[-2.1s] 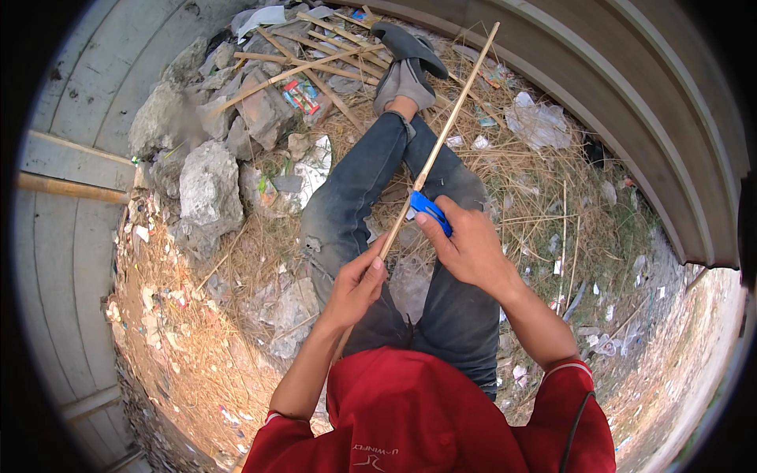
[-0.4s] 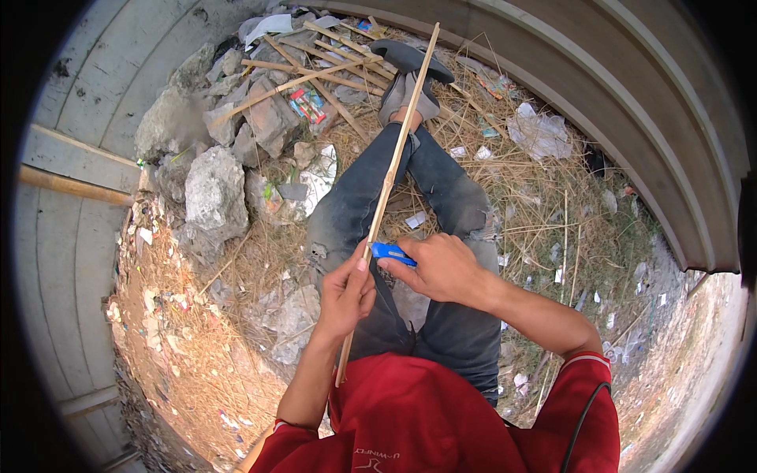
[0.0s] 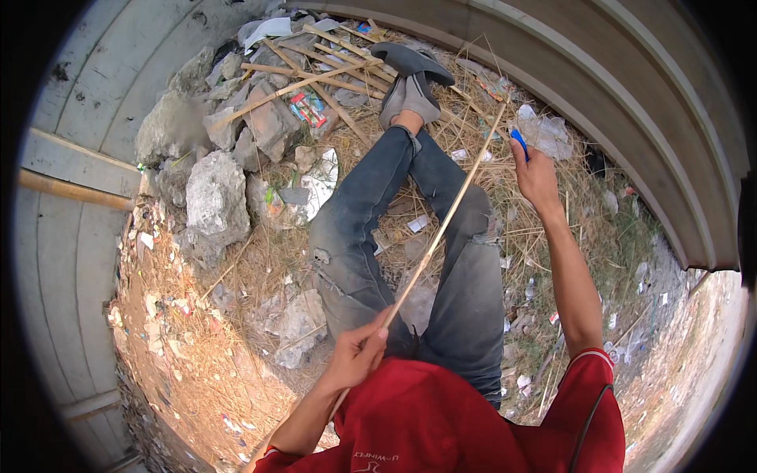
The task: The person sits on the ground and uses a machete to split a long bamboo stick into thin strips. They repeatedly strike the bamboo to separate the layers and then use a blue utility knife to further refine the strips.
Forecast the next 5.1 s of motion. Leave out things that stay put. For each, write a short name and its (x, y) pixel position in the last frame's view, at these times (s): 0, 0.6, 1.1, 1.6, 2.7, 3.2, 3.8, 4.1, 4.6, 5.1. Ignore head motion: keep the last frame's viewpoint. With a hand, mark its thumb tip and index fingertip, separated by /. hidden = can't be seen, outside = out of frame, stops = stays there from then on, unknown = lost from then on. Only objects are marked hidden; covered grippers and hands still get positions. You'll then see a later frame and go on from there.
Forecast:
long bamboo strip: (426, 259) (395, 189) (404, 177) (309, 168) (392, 224) (366, 269) (371, 227) (397, 274) (366, 240) (375, 267)
blue utility knife: (519, 143) (516, 206) (543, 237) (384, 192) (408, 263) (512, 131) (393, 251) (477, 128) (402, 239) (430, 163)
left hand: (382, 326)/(390, 304) (355, 279)/(384, 258) (381, 267)/(393, 236) (360, 278)/(307, 237) (390, 255)/(384, 231) (371, 303)/(365, 281) (367, 254)/(366, 231) (378, 300)/(380, 276) (360, 271)/(367, 250) (367, 294)/(369, 273)
right hand: (508, 141)/(515, 164) (506, 204)/(512, 213) (524, 230)/(518, 232) (413, 199)/(382, 172) (401, 275)/(417, 263) (502, 136)/(511, 161) (384, 263)/(410, 259) (461, 135)/(474, 161) (393, 247)/(420, 247) (419, 184)/(442, 193)

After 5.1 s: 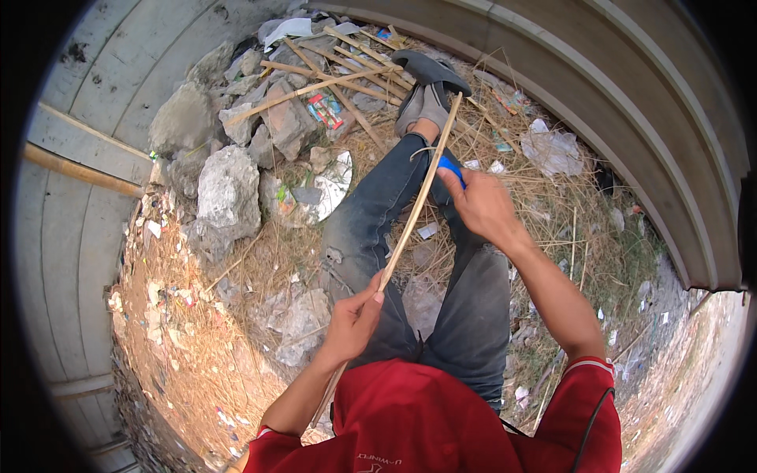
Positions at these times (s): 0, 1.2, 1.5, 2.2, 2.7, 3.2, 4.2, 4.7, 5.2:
long bamboo strip: (389, 268) (409, 286) (389, 259) (385, 310) (349, 262) (349, 264) (353, 285) (378, 252) (407, 290)
blue utility knife: (451, 170) (487, 157) (422, 258) (544, 126) (424, 176) (421, 213) (488, 124) (422, 231) (504, 131)
left hand: (379, 295)/(382, 274) (392, 318)/(390, 294) (382, 294)/(376, 270) (371, 347)/(369, 326) (343, 301)/(335, 275) (344, 297)/(338, 271) (343, 308)/(360, 293) (362, 275)/(387, 261) (381, 318)/(392, 300)
right hand: (439, 190)/(460, 201) (470, 164)/(483, 185) (415, 265)/(440, 266) (533, 126)/(538, 153) (408, 194)/(423, 195) (409, 224)/(427, 225) (494, 124)/(503, 156) (415, 235)/(437, 245) (480, 136)/(496, 161)

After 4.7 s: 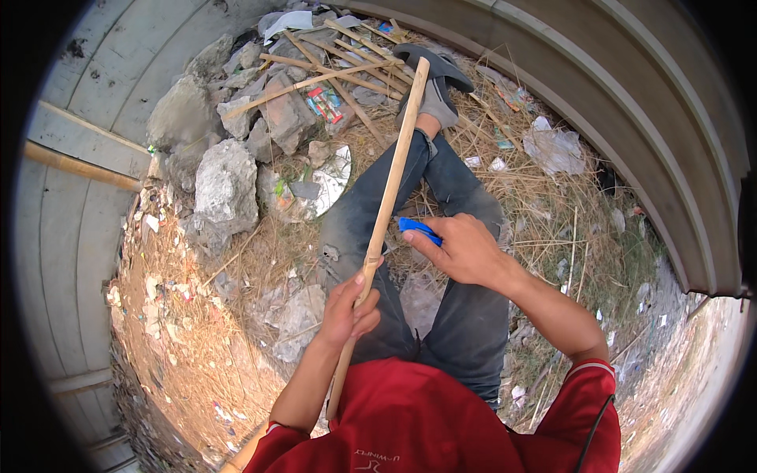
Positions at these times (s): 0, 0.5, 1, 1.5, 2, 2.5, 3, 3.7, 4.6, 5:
long bamboo strip: (374, 251) (403, 289) (379, 233) (371, 271) (374, 240) (370, 246) (372, 282) (376, 275) (334, 285) (370, 285)
blue utility knife: (419, 229) (503, 128) (399, 252) (464, 164) (403, 252) (403, 234) (461, 137) (455, 134) (586, 96) (483, 143)
left hand: (358, 274)/(382, 260) (376, 317)/(388, 299) (377, 269)/(368, 242) (372, 307)/(362, 281) (374, 274)/(362, 243) (371, 283)/(359, 251) (365, 324)/(357, 295) (368, 311)/(359, 284) (321, 326)/(315, 304) (358, 325)/(352, 303)
right hand: (411, 234)/(434, 244) (479, 134)/(495, 159) (391, 261)/(421, 262) (455, 167)/(474, 188) (394, 262)/(419, 263) (400, 235)/(427, 233) (459, 131)/(480, 147) (431, 140)/(441, 157) (567, 90)/(572, 100) (447, 145)/(443, 145)

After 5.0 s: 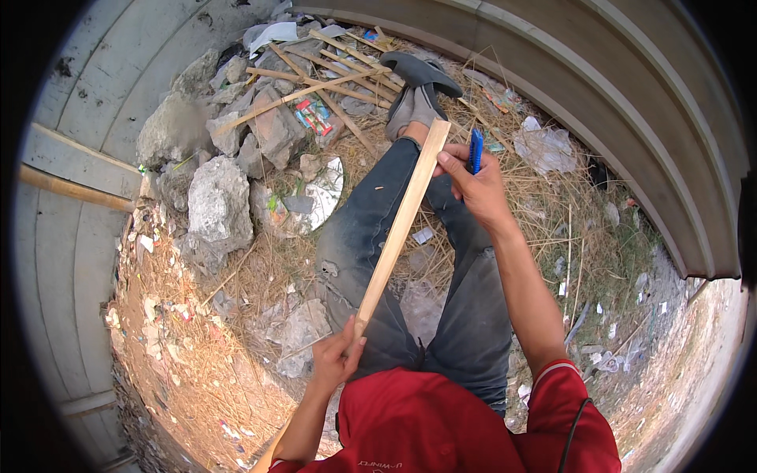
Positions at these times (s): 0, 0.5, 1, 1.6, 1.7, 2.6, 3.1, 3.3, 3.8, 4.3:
long bamboo strip: (370, 298) (383, 278) (384, 275) (383, 266) (376, 264) (352, 300) (360, 289) (356, 309) (354, 296) (342, 307)
blue utility knife: (475, 151) (472, 159) (470, 167) (469, 172) (450, 184) (489, 152) (414, 218) (493, 145) (419, 208) (448, 185)
right hand: (439, 156)/(435, 155) (433, 168)/(439, 173) (435, 175)/(441, 179) (441, 172)/(445, 187) (433, 186)/(441, 203) (481, 156)/(491, 182) (412, 218)/(436, 230) (478, 148)/(490, 176) (415, 207)/(440, 216) (436, 187)/(458, 210)

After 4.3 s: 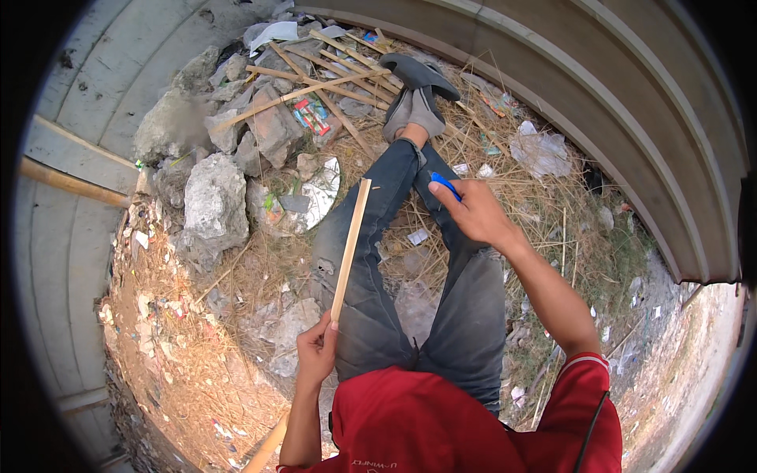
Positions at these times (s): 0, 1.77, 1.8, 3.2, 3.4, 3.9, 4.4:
long bamboo strip: (337, 305) (379, 284) (383, 277) (346, 325) (340, 331) (343, 275) (363, 268)
blue utility knife: (445, 186) (426, 186) (433, 179) (421, 207) (460, 144) (431, 220) (405, 212)
left hand: (334, 326)/(333, 311) (363, 317)/(372, 297) (364, 322)/(369, 300) (322, 377)/(320, 368) (317, 390)/(319, 383) (333, 331)/(347, 327) (350, 317)/(342, 297)
right hand: (433, 187)/(454, 210) (403, 192)/(402, 206) (411, 184)/(410, 199) (412, 208)/(427, 222) (450, 144)/(462, 165) (426, 238)/(444, 229) (373, 229)/(380, 221)

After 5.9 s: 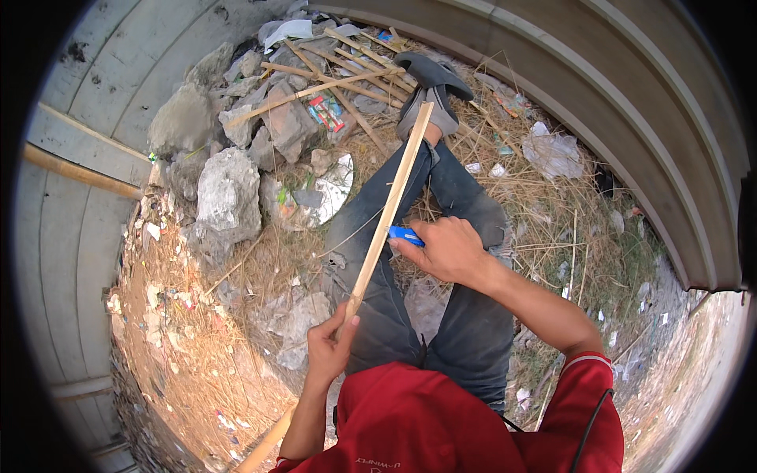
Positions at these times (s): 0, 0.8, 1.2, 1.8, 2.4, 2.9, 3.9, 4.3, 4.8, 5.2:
long bamboo strip: (363, 278) (353, 289) (365, 285) (366, 262) (373, 296) (368, 276) (360, 292) (371, 287) (380, 292) (372, 289)
blue utility knife: (406, 235) (488, 146) (479, 127) (394, 259) (500, 128) (442, 205) (479, 137) (431, 210) (440, 179) (396, 273)
left hand: (355, 319)/(347, 301) (344, 328)/(338, 312) (350, 326)/(342, 309) (368, 290)/(355, 269) (367, 335)/(355, 319) (362, 314)/(349, 296) (352, 331)/(341, 315) (360, 323)/(359, 306) (369, 325)/(374, 314) (365, 314)/(375, 307)
right hand: (398, 246)/(422, 241) (469, 146)/(474, 162) (449, 131)/(450, 145) (384, 267)/(406, 259) (499, 123)/(505, 153) (424, 215)/(443, 223) (473, 140)/(476, 160) (419, 219)/(439, 221) (422, 193)/(441, 204) (391, 278)/(412, 268)

